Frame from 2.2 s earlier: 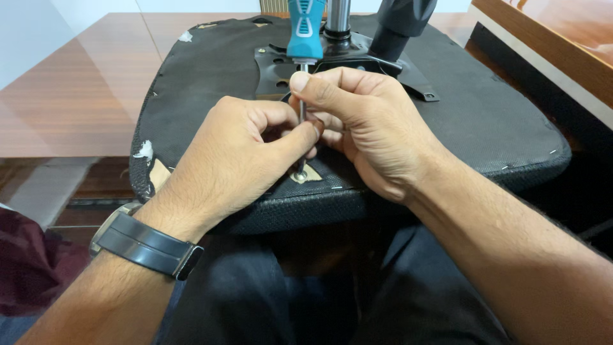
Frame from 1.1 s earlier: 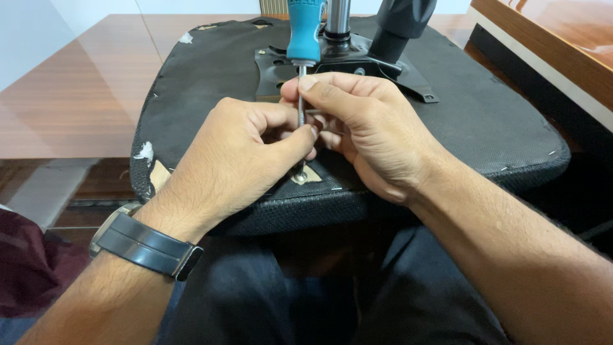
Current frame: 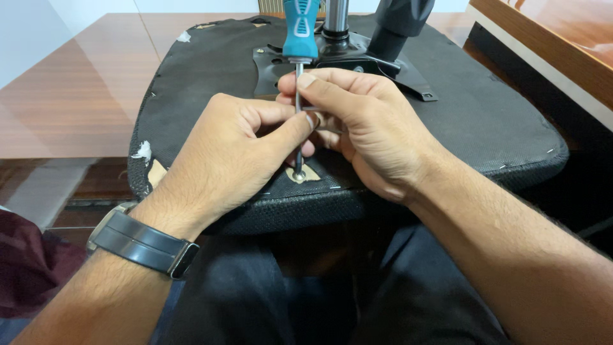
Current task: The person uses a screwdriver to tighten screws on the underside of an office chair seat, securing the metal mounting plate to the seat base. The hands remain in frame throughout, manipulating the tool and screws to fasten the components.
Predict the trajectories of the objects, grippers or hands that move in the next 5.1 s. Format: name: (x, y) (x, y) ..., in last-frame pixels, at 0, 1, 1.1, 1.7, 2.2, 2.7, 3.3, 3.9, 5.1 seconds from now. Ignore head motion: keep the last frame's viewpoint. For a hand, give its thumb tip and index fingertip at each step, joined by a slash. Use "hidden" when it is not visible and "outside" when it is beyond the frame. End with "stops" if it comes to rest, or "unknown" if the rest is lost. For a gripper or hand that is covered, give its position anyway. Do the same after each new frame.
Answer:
teal-handled screwdriver: (300, 54) (299, 52) (298, 53) (292, 61) (303, 44) (315, 46) (336, 41) (299, 82) (288, 40)
left hand: (312, 118)/(318, 141) (315, 123)/(316, 145) (314, 123)/(313, 148) (309, 135)/(304, 159) (307, 114)/(311, 133) (313, 122)/(315, 132) (285, 100)/(283, 89) (270, 110)/(269, 105) (271, 97)/(270, 94)
right hand: (303, 80)/(285, 91) (302, 78)/(297, 107) (299, 78)/(293, 97) (298, 92)/(294, 100) (306, 69)/(284, 71) (305, 76)/(313, 85) (315, 63)/(318, 33) (274, 107)/(276, 70) (271, 67)/(261, 68)

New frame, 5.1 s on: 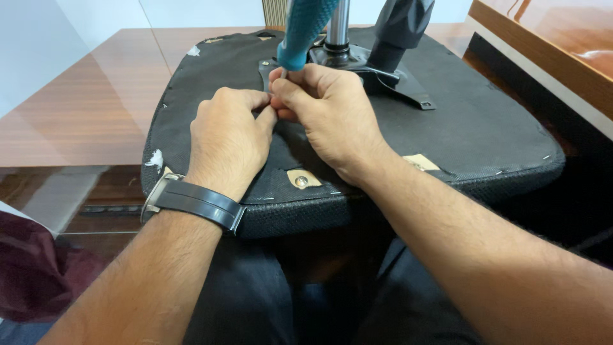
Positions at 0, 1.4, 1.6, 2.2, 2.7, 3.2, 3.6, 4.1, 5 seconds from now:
teal-handled screwdriver: (292, 56) (283, 70) (277, 66) (271, 63) (271, 58) (272, 59) (276, 59) (291, 59) (267, 68)
left hand: (276, 109)/(276, 105) (274, 105)/(270, 114) (274, 102)/(271, 110) (276, 97)/(271, 103) (274, 98)/(274, 106) (276, 103)/(271, 99) (278, 96)/(274, 102) (287, 96)/(288, 112) (276, 101)/(265, 103)
right hand: (276, 81)/(267, 82) (262, 91)/(258, 89) (261, 88)/(255, 86) (268, 87)/(258, 77) (272, 84)/(262, 75) (269, 85)/(260, 75) (273, 90)/(265, 80) (281, 81)/(273, 72) (276, 90)/(263, 77)

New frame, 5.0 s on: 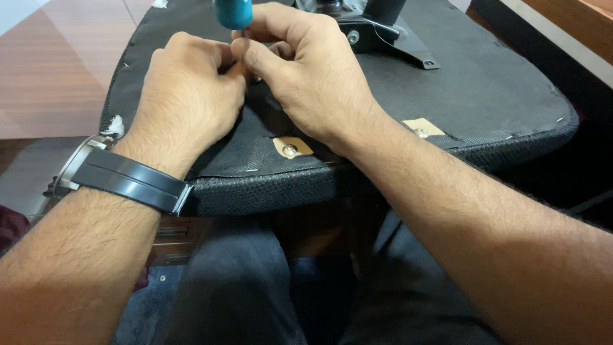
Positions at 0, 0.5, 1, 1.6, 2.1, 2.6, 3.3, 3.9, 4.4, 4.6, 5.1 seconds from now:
teal-handled screwdriver: (234, 16) (237, 13) (248, 11) (248, 10) (250, 10) (246, 14) (246, 14) (242, 17) (243, 19) (233, 20) (240, 18)
left hand: (249, 60)/(238, 65) (253, 60)/(243, 59) (257, 56)/(249, 65) (262, 47)/(255, 58) (259, 59)/(252, 64) (261, 56)/(252, 63) (254, 61)/(248, 69) (257, 59)/(250, 58) (253, 61)/(249, 64) (247, 64)/(243, 66) (254, 58)/(247, 60)
right hand: (243, 43)/(227, 27) (239, 41)/(228, 24) (243, 35)/(243, 32) (242, 31)/(235, 32) (245, 35)/(243, 41) (249, 37)/(233, 40) (244, 32)/(229, 25) (242, 36)/(234, 42) (242, 38)/(251, 55) (243, 43)/(233, 41) (241, 36)/(229, 30)

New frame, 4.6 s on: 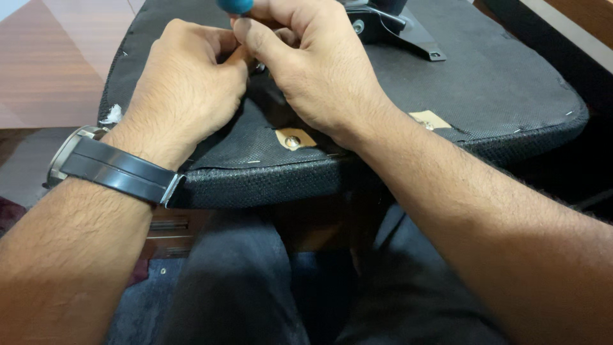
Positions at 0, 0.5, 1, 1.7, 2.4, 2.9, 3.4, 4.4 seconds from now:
teal-handled screwdriver: (235, 6) (241, 3) (234, 2) (235, 3) (243, 4) (244, 2) (245, 3) outside
left hand: (249, 53)/(244, 54) (256, 46)/(248, 48) (243, 53)/(238, 57) (256, 48)/(250, 48) (256, 48)/(249, 53) (256, 49)/(249, 50) (252, 48)/(246, 61) (261, 35)/(257, 44)
right hand: (245, 29)/(235, 28) (243, 22)/(230, 15) (237, 21)/(234, 15) (239, 22)/(222, 14) (240, 20)/(235, 33) (255, 30)/(254, 48) (255, 21)/(252, 37) (250, 15)/(240, 27)

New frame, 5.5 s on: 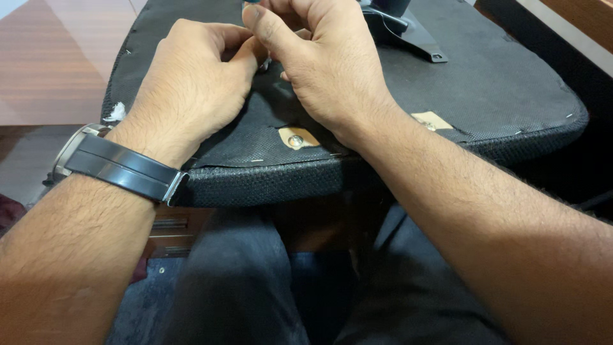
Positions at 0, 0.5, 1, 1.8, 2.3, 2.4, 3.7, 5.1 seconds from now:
teal-handled screwdriver: (252, 2) (252, 3) (251, 4) (249, 6) (240, 8) (242, 7) (241, 5) hidden
left hand: (259, 46)/(251, 46) (259, 46)/(251, 46) (259, 46)/(251, 52) (263, 46)/(254, 50) (258, 50)/(252, 57) (260, 50)/(255, 49) (249, 54)/(249, 56) (264, 44)/(257, 48)
right hand: (251, 15)/(251, 33) (253, 19)/(251, 39) (249, 19)/(245, 37) (252, 16)/(240, 19) (249, 23)/(242, 37) (250, 19)/(234, 19) (256, 24)/(252, 39) (257, 14)/(253, 32)

